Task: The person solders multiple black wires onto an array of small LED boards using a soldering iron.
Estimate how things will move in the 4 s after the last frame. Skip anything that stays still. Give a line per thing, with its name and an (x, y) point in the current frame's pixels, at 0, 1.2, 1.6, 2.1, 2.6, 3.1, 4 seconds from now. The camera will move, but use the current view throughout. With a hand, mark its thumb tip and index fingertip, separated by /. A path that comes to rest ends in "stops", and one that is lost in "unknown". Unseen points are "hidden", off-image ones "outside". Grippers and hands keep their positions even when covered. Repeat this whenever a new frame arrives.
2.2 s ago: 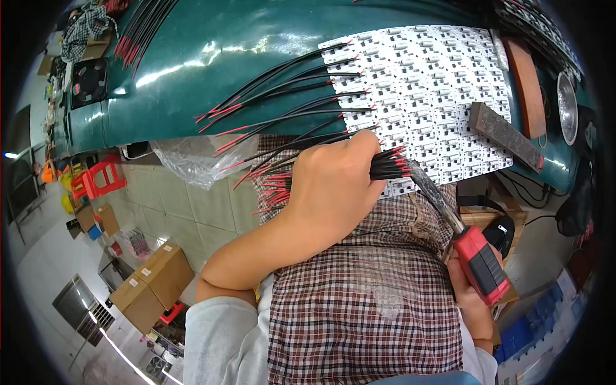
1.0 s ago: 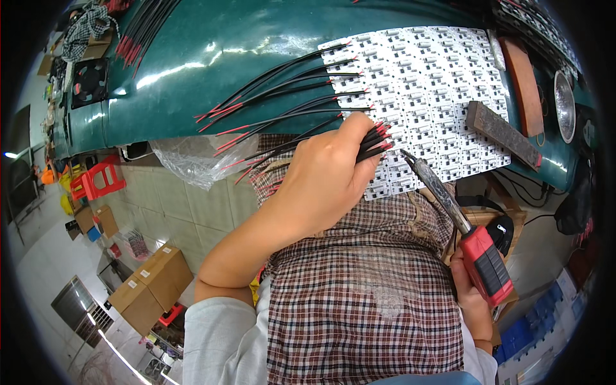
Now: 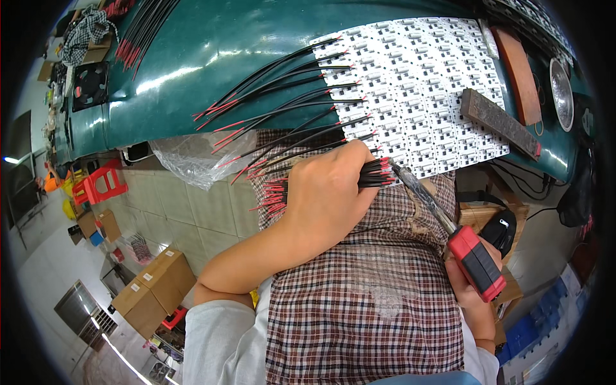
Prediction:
red soldering iron: (460, 238) (457, 238) (461, 241) (468, 237) (471, 245) (457, 246) (456, 247)
bundle of black wires with red tips: (329, 184) (331, 179) (331, 178) (321, 165) (329, 195) (335, 193) (335, 188)
left hand: (378, 169)/(361, 168) (364, 180)/(367, 166) (361, 178)/(366, 166) (363, 155)/(361, 157) (376, 180)/(362, 173) stops
right hand: (444, 262)/(456, 248) (444, 262)/(456, 255) (447, 263)/(458, 250) (448, 263)/(458, 249) (452, 269)/(462, 255) (441, 268)/(453, 257) (440, 269)/(452, 261)

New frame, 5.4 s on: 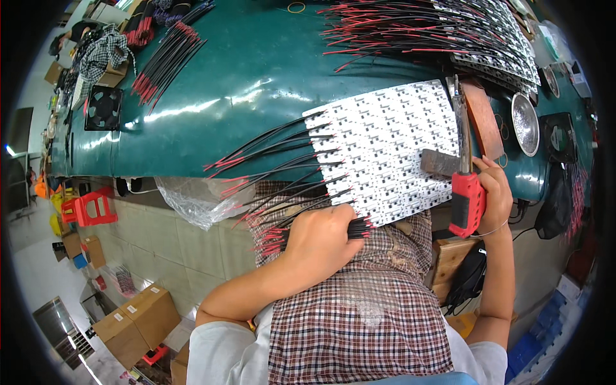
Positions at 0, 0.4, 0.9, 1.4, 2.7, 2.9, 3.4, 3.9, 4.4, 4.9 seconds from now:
red soldering iron: (466, 179) (447, 174) (492, 192) (475, 205) (452, 193) (454, 193) (445, 194) (462, 193) (469, 194) (459, 208)
bundle of black wires with red tips: (318, 235) (302, 238) (258, 170) (278, 142) (301, 155) (302, 152) (301, 145) (300, 145) (282, 130) (303, 165)
white LED board panel: (385, 152) (367, 155) (387, 174) stops
dark rectangular weight bar: (449, 166) (421, 164) (465, 167) (475, 171) stops
left hand: (355, 234)/(349, 223) (339, 236)/(332, 223) (288, 148)/(289, 134) (323, 123)/(316, 117) (340, 138)/(332, 129) (341, 135)/(331, 129) (342, 132)/(330, 131) (341, 131)/(329, 129) (326, 103)/(316, 97) (337, 155)/(334, 138)
right hand: (467, 183)/(477, 176) (444, 183)/(456, 172) (478, 202)/(490, 193) (446, 242)/(461, 216) (434, 237)/(436, 214) (437, 239)/(439, 215) (434, 239)/(435, 219) (440, 243)/(445, 222) (450, 240)/(458, 213) (440, 251)/(444, 233)

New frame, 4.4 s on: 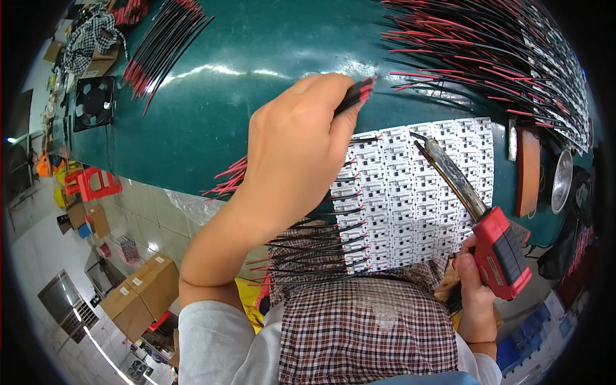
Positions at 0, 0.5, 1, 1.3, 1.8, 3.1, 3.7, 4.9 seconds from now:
red soldering iron: (486, 219) (473, 231) (462, 230) (458, 230) (462, 233) (480, 234) (470, 241) (460, 245)
bundle of black wires with red tips: (303, 133) (324, 172) (323, 174) (322, 175) (323, 169) (309, 156) (321, 190) (326, 181)
left hand: (359, 106)/(347, 95) (363, 164)/(362, 146) (372, 161)/(359, 154) (370, 163)/(360, 154) (370, 159)/(361, 150) (353, 125)/(353, 113) (360, 182)/(365, 162) (373, 173)/(366, 165)
right hand: (459, 261)/(472, 235) (447, 268)/(454, 253) (439, 271)/(446, 250) (438, 269)/(443, 249) (440, 271)/(446, 252) (450, 272)/(458, 258) (445, 277)/(454, 260) (438, 281)/(446, 263)

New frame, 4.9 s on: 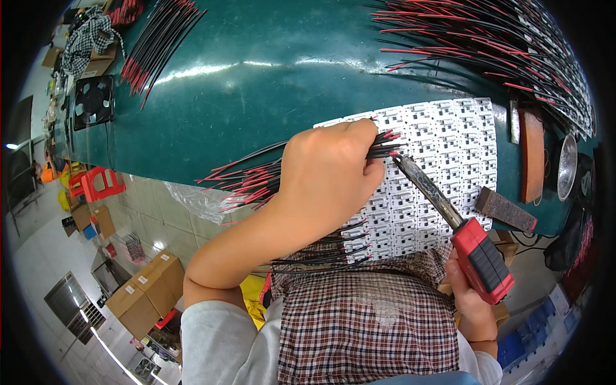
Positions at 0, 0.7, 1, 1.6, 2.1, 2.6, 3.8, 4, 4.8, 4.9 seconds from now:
red soldering iron: (464, 229) (472, 232) (481, 229) (474, 241) (459, 238) (461, 239) (467, 239) (476, 237) (465, 248) (464, 248)
bundle of black wires with red tips: (322, 165) (325, 165) (323, 157) (320, 187) (328, 179) (329, 176) (330, 170) (326, 164) (331, 191) (330, 192)
left hand: (371, 155)/(364, 146) (374, 155)/(365, 147) (373, 144)/(365, 135) (370, 172)/(364, 165) (376, 174)/(369, 166) (376, 172)/(369, 165) (377, 166)/(372, 154) (366, 157)/(368, 143) (373, 182)/(376, 163) (376, 181)/(378, 165)
right hand: (443, 268)/(451, 248) (446, 270)/(455, 252) (449, 268)/(457, 257) (447, 276)/(455, 261) (439, 274)/(446, 255) (441, 271)/(450, 253) (446, 269)/(455, 253) (446, 272)/(454, 256) (439, 281)/(449, 263) (439, 279)/(449, 260)

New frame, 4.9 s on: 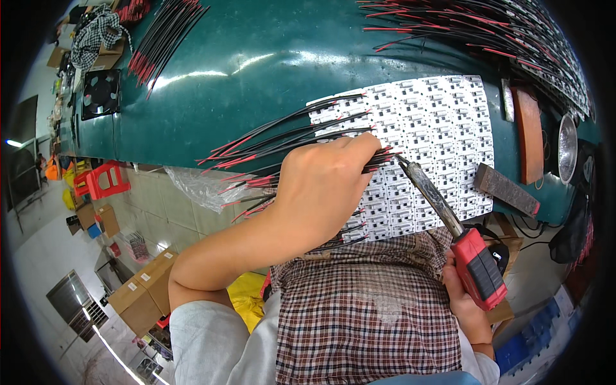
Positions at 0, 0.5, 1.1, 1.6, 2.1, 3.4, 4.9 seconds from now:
red soldering iron: (464, 239) (454, 234) (459, 235) (453, 236) (468, 233) (489, 240) (448, 233)
bundle of black wires with red tips: (322, 177) (322, 176) (325, 178) (326, 169) (326, 165) (164, 68) (325, 182)
left hand: (368, 166)/(370, 150) (373, 164)/(363, 156) (371, 166)/(366, 157) (373, 162)/(368, 152) (375, 161)/(368, 150) (173, 41)/(183, 33) (360, 177)/(355, 167)
right hand: (439, 272)/(449, 252) (436, 265)/(444, 246) (437, 265)/(447, 246) (435, 266)/(442, 250) (442, 266)/(448, 255) (472, 267)/(484, 263) (428, 266)/(434, 249)

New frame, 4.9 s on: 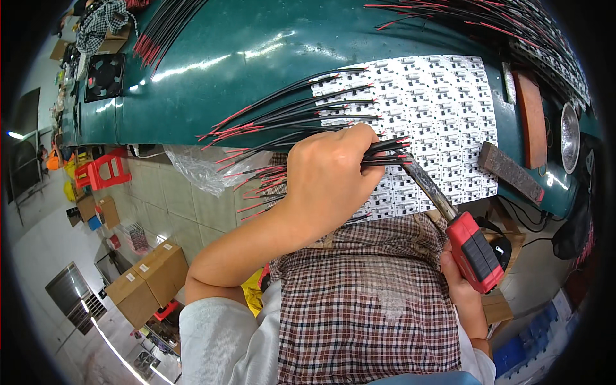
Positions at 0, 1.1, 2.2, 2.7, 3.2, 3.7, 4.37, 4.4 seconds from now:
red soldering iron: (458, 223) (457, 230) (476, 238) (470, 240) (457, 236) (462, 236) stops
bundle of black wires with red tips: (335, 165) (338, 154) (328, 168) (327, 182) (332, 179) stops
left hand: (371, 161)/(366, 149) (372, 157)/(374, 140) (374, 147)/(370, 143) (375, 168)/(368, 159) (380, 168)/(369, 165) stops
right hand: (437, 258)/(444, 240) (441, 260)/(448, 246) (448, 266)/(455, 256) (443, 270)/(452, 256) (439, 266)/(447, 252) stops

